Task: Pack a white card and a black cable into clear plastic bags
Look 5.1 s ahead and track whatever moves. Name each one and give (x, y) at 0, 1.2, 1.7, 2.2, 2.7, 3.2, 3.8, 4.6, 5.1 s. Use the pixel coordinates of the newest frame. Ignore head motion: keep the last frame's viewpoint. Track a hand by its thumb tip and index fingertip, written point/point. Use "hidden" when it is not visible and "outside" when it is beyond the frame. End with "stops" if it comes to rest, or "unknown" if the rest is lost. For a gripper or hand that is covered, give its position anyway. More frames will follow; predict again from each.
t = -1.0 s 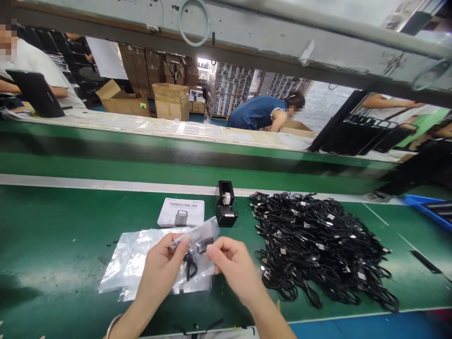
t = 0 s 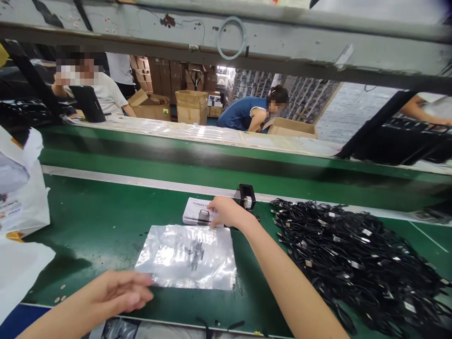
white printed card: (201, 211) (189, 227) (251, 248) (250, 256) (252, 261) (247, 271) (234, 281) (201, 247) (195, 244)
clear plastic bag: (191, 256) (191, 256) (191, 256) (198, 254) (197, 253) (194, 254) (195, 259) (200, 251) (197, 253)
left hand: (151, 281)/(159, 274) (184, 227)/(192, 226) (201, 248)/(201, 244) (209, 254)/(206, 263) (210, 257)/(209, 266) (209, 259)/(211, 259) (215, 274)/(213, 266) (214, 258)/(209, 260) (211, 252)/(208, 256)
right hand: (212, 227)/(209, 213) (204, 227)/(202, 231) (264, 259)/(262, 263) (263, 267)/(263, 276) (262, 276)/(261, 285) (256, 284)/(253, 290) (248, 291)/(253, 306) (259, 243)/(251, 243) (260, 245)/(257, 245)

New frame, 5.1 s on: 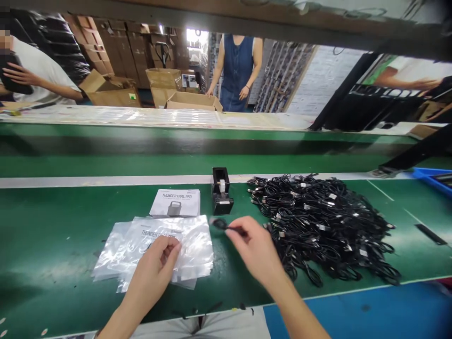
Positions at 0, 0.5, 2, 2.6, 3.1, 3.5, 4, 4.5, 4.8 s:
white printed card: (157, 244) (145, 258) (152, 270) (196, 312) (200, 317) (177, 321) (171, 283) (180, 279) (170, 271)
clear plastic bag: (157, 254) (146, 263) (129, 276) (166, 317) (176, 326) (162, 329) (158, 291) (159, 287) (159, 270)
coiled black cable: (227, 227) (179, 248) hidden (167, 334) outside (153, 338) (153, 284) (165, 281) (156, 278)
left hand: (180, 246)/(179, 250) (178, 250)/(178, 256) (164, 249)/(171, 254) (181, 303)/(205, 272) (183, 280)/(196, 292) (172, 252)/(177, 265) (158, 236)/(164, 243) (164, 231)/(169, 240) (153, 228)/(159, 234)
right hand: (232, 230)/(229, 230) (182, 248)/(183, 254) (171, 269)/(167, 277) (211, 303)/(214, 285) (249, 336)/outside (190, 325)/(204, 326) (209, 287)/(211, 283) (200, 284)/(218, 272) (203, 253)/(202, 226)

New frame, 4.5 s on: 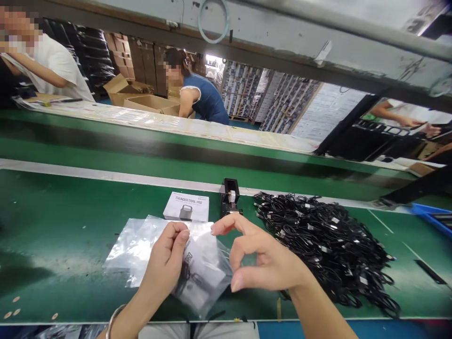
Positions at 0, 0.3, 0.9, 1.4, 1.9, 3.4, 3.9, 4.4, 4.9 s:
white printed card: (198, 277) (193, 266) (187, 253) (190, 252) (189, 246) hidden hidden hidden hidden
clear plastic bag: (199, 272) (196, 261) (187, 253) (192, 253) (189, 249) hidden hidden hidden hidden
coiled black cable: (184, 276) (181, 271) (184, 254) (190, 251) (187, 246) hidden hidden hidden hidden
white printed card: (187, 207) (187, 207) (187, 207) (187, 207) (187, 207) (187, 207) (190, 243) (233, 254) (226, 256)
clear plastic bag: hidden hidden hidden hidden hidden (171, 258) (171, 258) (178, 251) (178, 252)
left hand: (185, 230)/(187, 239) (176, 226)/(179, 232) (177, 229)/(183, 232) (192, 232)/(193, 233) (185, 227)/(184, 232) unknown
right hand: (230, 276)/(241, 270) (229, 252)/(222, 229) (218, 234)/(209, 231) (222, 232)/(218, 214) (234, 201)/(236, 211) (197, 223)/(191, 213) (203, 246)/(203, 229) (244, 252)/(241, 250) (239, 256)/(235, 257)

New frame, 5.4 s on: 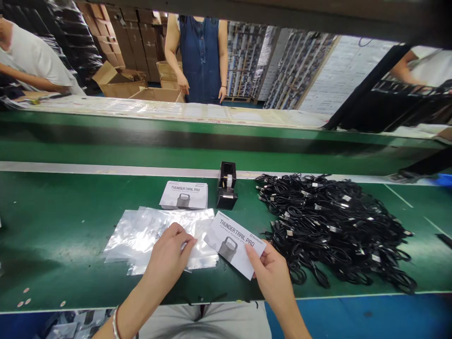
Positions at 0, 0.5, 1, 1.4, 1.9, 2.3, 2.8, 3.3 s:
white printed card: (234, 244) (231, 251) (225, 274) (229, 259) (229, 255) (241, 255) (226, 276) (199, 256)
clear plastic bag: (174, 241) (176, 242) (175, 245) (172, 245) (175, 242) (176, 241) (175, 244) (179, 250)
left hand: (194, 238)/(194, 246) (195, 241)/(196, 247) (199, 250)/(200, 251) (198, 249)/(200, 252) (196, 244)/(196, 249) (198, 244)/(199, 248) (202, 253)/(203, 254) (204, 255)/(203, 253)
right hand: (246, 243)/(243, 244) (242, 250)/(239, 251) (235, 265)/(232, 270) (239, 255)/(237, 261) (241, 252)/(239, 260) (251, 254)/(250, 264) (236, 271)/(239, 284) (212, 254)/(216, 260)

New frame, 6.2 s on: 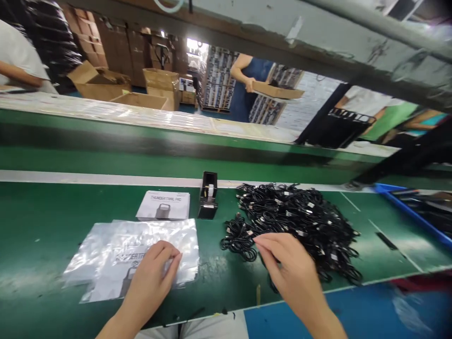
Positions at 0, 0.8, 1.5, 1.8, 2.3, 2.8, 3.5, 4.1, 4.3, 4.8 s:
white printed card: (134, 270) (130, 268) (133, 265) (123, 263) (116, 310) (124, 285) (139, 272) (153, 261) (151, 268) (157, 265)
clear plastic bag: (133, 268) (134, 266) (136, 264) (120, 265) (118, 295) (128, 280) (141, 266) (154, 256) (153, 264) (157, 259)
coiled black cable: hidden (185, 261) (165, 267) (152, 271) (112, 283) (135, 265) (137, 269) (145, 264) (147, 256) (163, 261)
left hand: (179, 256)/(180, 261) (171, 253)/(172, 260) (175, 258)/(178, 262) (153, 242)/(161, 251) (100, 283)/(154, 222) (127, 230)/(148, 238) (124, 224)/(140, 235) (126, 225)/(136, 226) (117, 221)/(132, 223) (145, 236)/(153, 237)
right hand: (261, 249)/(254, 241) (194, 263)/(194, 266) (174, 250)/(174, 266) (158, 273)/(155, 276) (106, 275)/(119, 286) (156, 278)/(169, 270) (171, 272)/(178, 262) (175, 252)/(166, 248) (164, 264)/(169, 211) (189, 230)/(175, 232)

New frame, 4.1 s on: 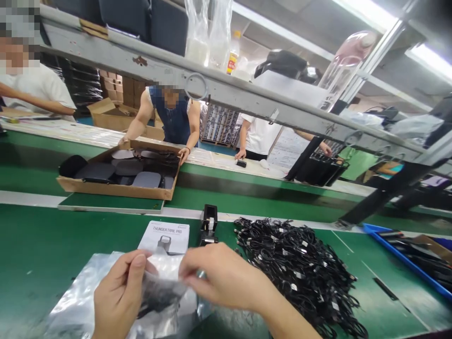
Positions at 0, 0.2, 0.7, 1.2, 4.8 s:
white printed card: (167, 294) (161, 302) (164, 302) (168, 298) hidden
clear plastic bag: (168, 288) (163, 298) (164, 294) (167, 295) hidden
coiled black cable: (160, 297) (158, 289) (170, 297) (173, 301) hidden
white printed card: (165, 238) (165, 238) (165, 238) (165, 238) (209, 301)
left hand: (145, 254)/(150, 256) (138, 250)/(146, 253) (155, 268)/(161, 270) (170, 263)/(169, 271) (164, 245)/(159, 240)
right hand: (189, 284)/(181, 280) (177, 297)/(183, 242) (196, 263)/(184, 264) (216, 242)/(213, 236) (231, 306)/(223, 295)

